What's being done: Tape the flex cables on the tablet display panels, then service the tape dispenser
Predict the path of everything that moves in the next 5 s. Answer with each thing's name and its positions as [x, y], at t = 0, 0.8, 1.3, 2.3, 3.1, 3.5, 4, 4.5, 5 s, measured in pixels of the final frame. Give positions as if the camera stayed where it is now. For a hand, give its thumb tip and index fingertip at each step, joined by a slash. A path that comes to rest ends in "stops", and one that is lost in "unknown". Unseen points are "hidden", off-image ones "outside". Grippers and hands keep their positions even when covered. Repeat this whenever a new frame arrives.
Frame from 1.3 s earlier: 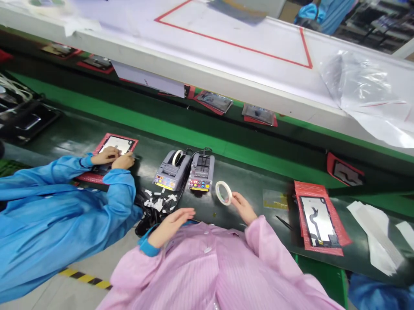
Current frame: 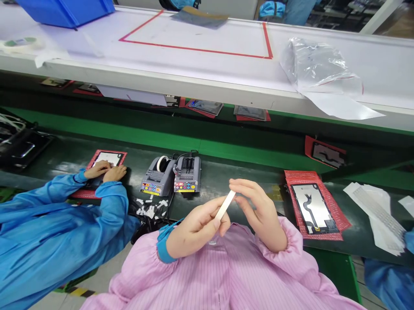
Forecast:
white tape roll: [225, 206] [236, 201] [230, 207] [231, 193] [232, 191] [231, 187] stops
left hand: [225, 222]/[242, 203] [224, 226]/[233, 223] [222, 234]/[231, 228] [223, 210]/[223, 203] [220, 202]/[222, 202] [221, 201]/[219, 197] [218, 200]/[218, 202] [216, 201]/[221, 194] [213, 196]/[218, 198]
right hand: [239, 199]/[229, 189] [241, 195]/[245, 175] [236, 192]/[229, 187] [230, 222]/[228, 212] [226, 216]/[221, 209] [227, 210]/[223, 200] [225, 213]/[220, 202] [227, 212]/[224, 201] [226, 209]/[223, 198]

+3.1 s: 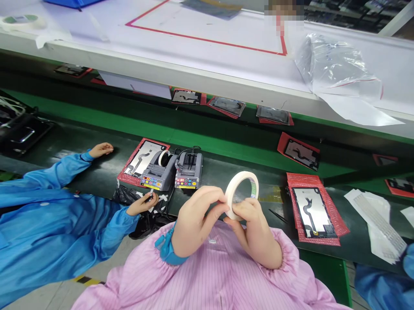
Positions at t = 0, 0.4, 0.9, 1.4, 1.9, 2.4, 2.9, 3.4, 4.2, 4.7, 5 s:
white tape roll: [242, 195] [241, 189] [237, 192] [238, 190] [239, 189] [239, 193] [212, 154] [191, 146] [189, 145] [192, 147] [192, 151]
left hand: [225, 204]/[228, 204] [226, 202]/[225, 198] [223, 201]/[223, 203] [221, 202]/[227, 195] [218, 197]/[223, 199] [197, 190]/[200, 196] [187, 191]/[187, 191] [184, 181]/[186, 181] [184, 184]/[188, 184] [182, 185]/[186, 184] [182, 189]/[187, 189]
right hand: [231, 217]/[227, 211] [231, 212]/[228, 202] [229, 215]/[225, 203] [231, 214]/[229, 202] [231, 211]/[228, 199] [237, 198]/[237, 191] [208, 161]/[207, 160] [189, 156]/[191, 158] [187, 154]/[191, 158] [189, 156]/[190, 159] [189, 164]/[189, 165]

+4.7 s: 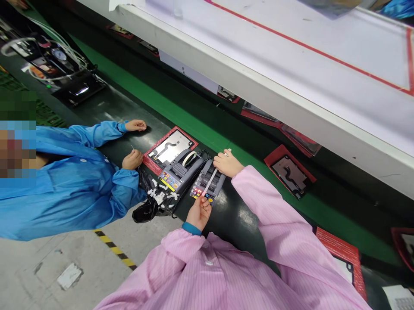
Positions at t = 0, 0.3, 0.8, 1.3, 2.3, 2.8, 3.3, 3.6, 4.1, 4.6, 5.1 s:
white tape roll: [224, 157] [223, 161] [221, 164] stops
left hand: [199, 192]/[203, 193] [198, 196]/[202, 197] [201, 201]/[201, 204] [201, 200]/[200, 204] [192, 187]/[193, 177] [201, 191]/[209, 183] [208, 181]/[207, 181] [213, 175]/[213, 174] [180, 175]/[184, 168] [179, 185]/[183, 182] [180, 191]/[185, 188]
right hand: [216, 164]/[216, 166] [213, 173]/[212, 173] [219, 175]/[214, 173] [213, 184]/[210, 184] [211, 195]/[201, 192] [210, 221]/[201, 222] [202, 196]/[218, 179] stops

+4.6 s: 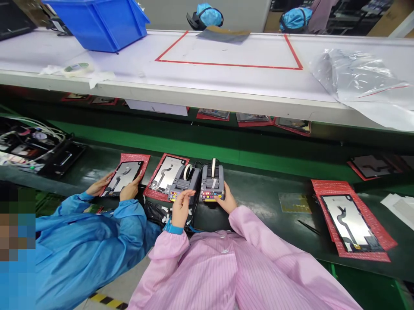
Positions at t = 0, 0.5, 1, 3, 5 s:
left hand: [189, 194]/[191, 192] [192, 198]/[195, 196] [195, 196]/[197, 195] [211, 205]/[209, 204] [213, 202]/[213, 202]
right hand: [214, 197]/[223, 180] [214, 197]/[221, 180] [214, 196]/[221, 180] [214, 187]/[216, 184] [215, 190]/[217, 185]

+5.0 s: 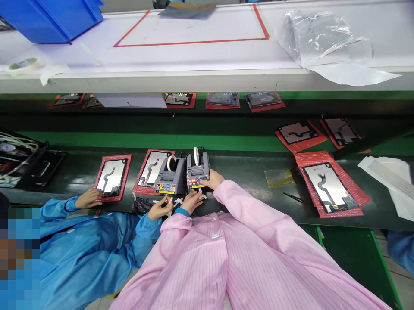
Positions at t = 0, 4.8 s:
left hand: [201, 190]/[202, 190] [175, 247]/[171, 245]
right hand: [201, 178]/[203, 173] [159, 246]/[164, 240]

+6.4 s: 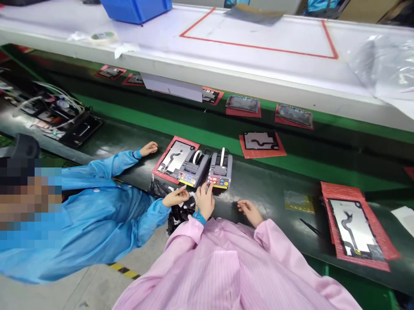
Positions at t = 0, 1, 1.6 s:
left hand: [211, 197]/[213, 183] [208, 199]/[213, 184] [211, 194]/[205, 177]
right hand: [236, 202]/[236, 202] [217, 179]/[230, 166] [220, 182]/[229, 168]

